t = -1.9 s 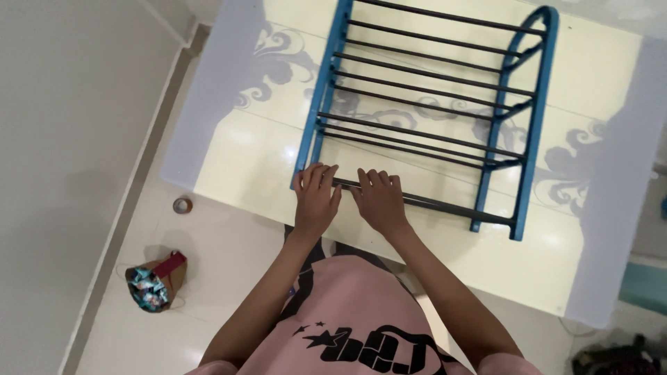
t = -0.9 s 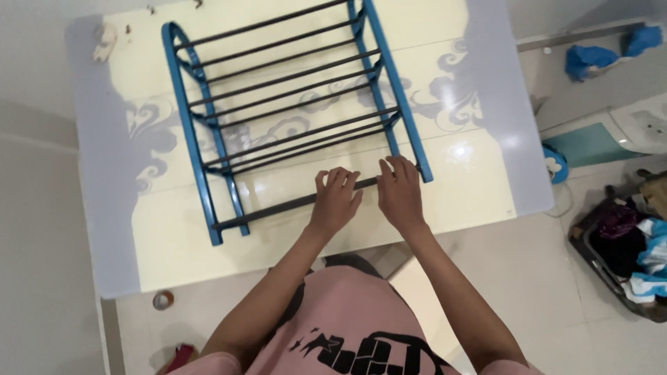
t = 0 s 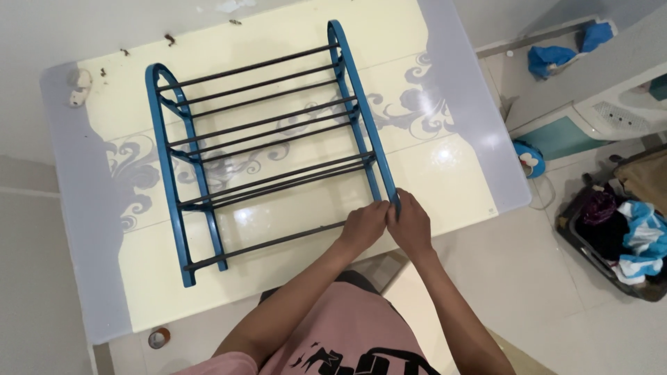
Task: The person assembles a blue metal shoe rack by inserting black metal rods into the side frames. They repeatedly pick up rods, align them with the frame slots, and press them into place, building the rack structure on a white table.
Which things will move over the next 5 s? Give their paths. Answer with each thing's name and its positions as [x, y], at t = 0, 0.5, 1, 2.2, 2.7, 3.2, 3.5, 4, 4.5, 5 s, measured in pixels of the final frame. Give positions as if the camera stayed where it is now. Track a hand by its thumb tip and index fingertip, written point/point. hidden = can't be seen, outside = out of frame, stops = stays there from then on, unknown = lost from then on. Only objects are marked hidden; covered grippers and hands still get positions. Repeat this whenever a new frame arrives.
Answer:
black metal rod: [292, 236] [289, 234] [289, 236] [259, 224] [241, 234] [175, 266] [119, 291] [83, 302] [101, 284] [111, 275]
left hand: [385, 213]/[384, 212] [386, 212]/[385, 214] [385, 213]/[380, 216] [327, 214]/[321, 212] [273, 228]/[269, 221] [175, 271]/[169, 267] [113, 309]/[105, 301] [83, 319]/[74, 309] [101, 293]/[92, 286] [115, 288]/[100, 283]
right hand: [393, 205]/[398, 189] [394, 202]/[394, 187] [395, 201]/[393, 188] [337, 211]/[334, 203] [292, 221]/[284, 213] [206, 242]/[195, 237] [133, 265]/[120, 264] [101, 304]/[84, 293] [122, 295]/[106, 278] [127, 293]/[113, 277]

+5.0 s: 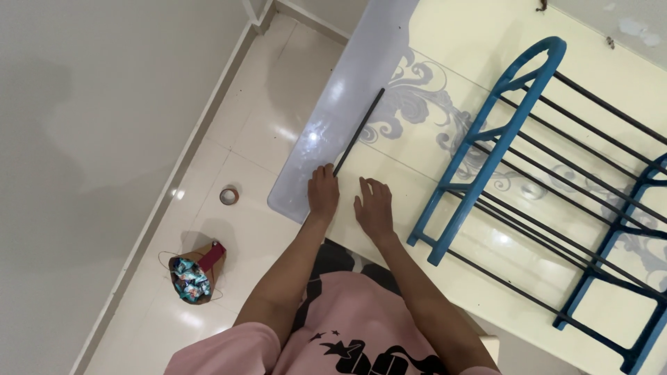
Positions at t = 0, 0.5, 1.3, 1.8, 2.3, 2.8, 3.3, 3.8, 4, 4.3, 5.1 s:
black metal rod: [529, 299] [529, 299] [529, 299] [508, 280] [502, 277] [499, 277] [499, 278] [499, 277] [495, 272] [497, 273] [506, 276]
left hand: [336, 179]/[331, 167] [333, 182]/[330, 168] [418, 221]/[422, 204] [426, 233]/[426, 218] [426, 225]/[422, 216] [423, 226]/[418, 216] [422, 225]/[417, 214] [421, 226]/[416, 217] [419, 227]/[415, 218] [419, 224]/[412, 213] [500, 266]/[506, 261]
right hand: [357, 199]/[362, 178] [363, 208]/[369, 185] [465, 254]/[468, 230] [437, 238]/[437, 229] [422, 224]/[421, 220] [419, 224]/[419, 222] [419, 225]/[421, 225] [423, 223]/[425, 221] [424, 220]/[426, 216] [425, 227]/[424, 219] [504, 264]/[518, 253]

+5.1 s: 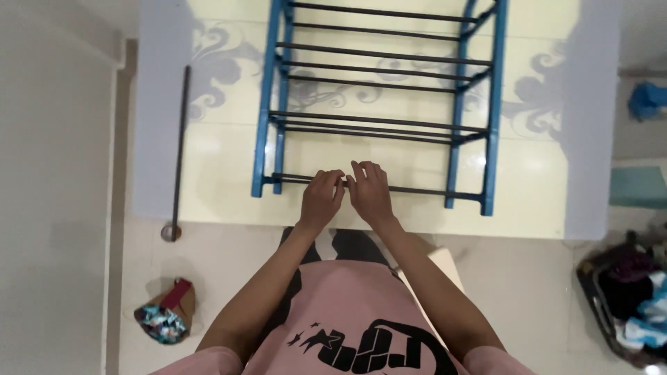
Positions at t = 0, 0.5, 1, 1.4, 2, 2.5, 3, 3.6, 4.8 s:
black metal rod: [369, 186] [387, 186] [390, 191] [390, 195] [386, 195] [379, 187] [380, 177] [397, 182] [334, 177]
left hand: [340, 182]/[340, 175] [425, 189]/[429, 183] [468, 200]/[473, 187] [473, 198]/[469, 194] [473, 199]/[465, 199] [459, 203]/[453, 199] [445, 206]/[441, 205] [449, 207]/[445, 200] [325, 186]/[319, 178]
right hand: [349, 178]/[352, 162] [434, 193]/[439, 179] [482, 207]/[486, 205] [493, 201]/[494, 196] [486, 202]/[491, 195] [468, 210]/[470, 208] [458, 209]/[460, 202] [475, 210]/[473, 201] [365, 170]/[362, 162]

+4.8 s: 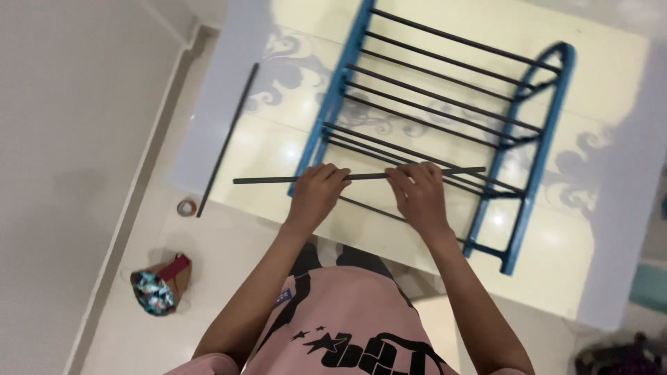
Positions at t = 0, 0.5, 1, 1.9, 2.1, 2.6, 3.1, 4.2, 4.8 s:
black metal rod: [360, 176] [261, 153] [198, 145] [218, 143] [217, 140] [216, 120] stops
black metal rod: [388, 215] [388, 215] [388, 215] [388, 215] [388, 215] [388, 215] [388, 215] [384, 201] [380, 202]
left hand: [348, 183]/[346, 174] [233, 175]/[233, 164] [187, 166]/[186, 161] [207, 163]/[204, 158] [205, 162]/[202, 154] [211, 167]/[204, 152] [260, 179]/[254, 160] [297, 180]/[294, 167] [292, 175]/[288, 168]
right hand: [389, 178]/[388, 170] [273, 148]/[264, 138] [225, 158]/[217, 137] [232, 169]/[228, 148] [235, 169]/[231, 149] [238, 178]/[235, 154] [266, 203]/[264, 188] [312, 179]/[312, 167] [296, 170]/[299, 170]

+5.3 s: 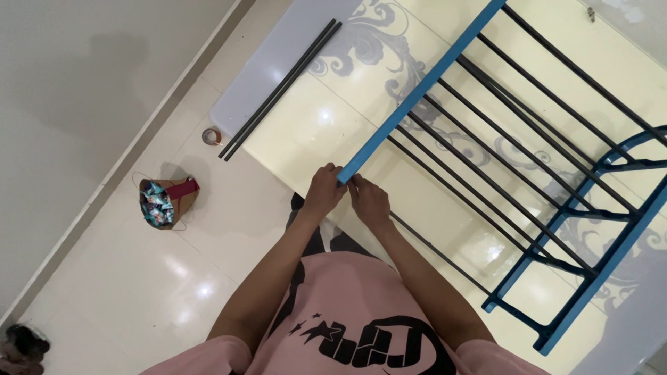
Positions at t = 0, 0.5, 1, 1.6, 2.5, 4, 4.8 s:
black metal rod: [420, 237] [420, 236] [419, 234] [415, 234] [409, 237] [429, 248] [445, 255]
left hand: [344, 187]/[342, 179] [345, 187]/[342, 175] [343, 187]/[343, 177] [344, 183]/[344, 177] [344, 182]/[345, 172] [405, 240]/[414, 234] [496, 297]/[509, 290]
right hand: [349, 182]/[353, 182] [349, 182]/[357, 185] [350, 183]/[356, 185] [350, 188]/[354, 190] [357, 202]/[346, 185] [418, 256]/[430, 245] [498, 308]/[509, 308]

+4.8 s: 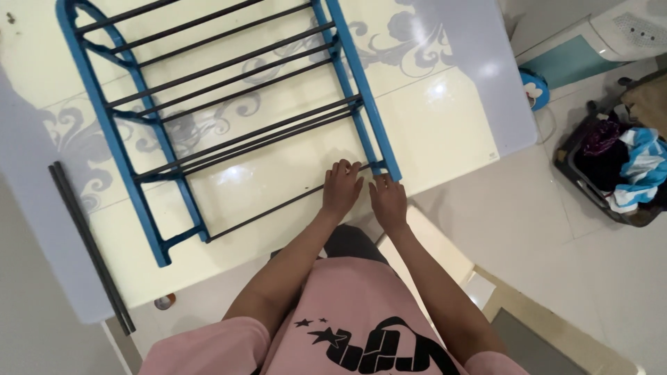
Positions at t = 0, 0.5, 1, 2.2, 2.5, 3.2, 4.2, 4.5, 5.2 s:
black metal rod: [290, 202] [293, 199] [294, 199] [245, 225] [199, 247] [113, 285] outside [1, 307] [32, 283]
left hand: [361, 180]/[359, 165] [367, 168]/[367, 164] [372, 169]/[366, 167] [314, 196]/[307, 194] [283, 210]/[279, 203] [168, 254]/[153, 241] outside [16, 339]/[0, 332] [41, 310]/[30, 304]
right hand: [370, 184]/[375, 175] [375, 172]/[380, 163] [377, 169]/[384, 159] [328, 187]/[325, 180] [291, 206]/[282, 199] [177, 245]/[162, 238] [7, 279]/outside [25, 300]/outside [80, 288]/[51, 279]

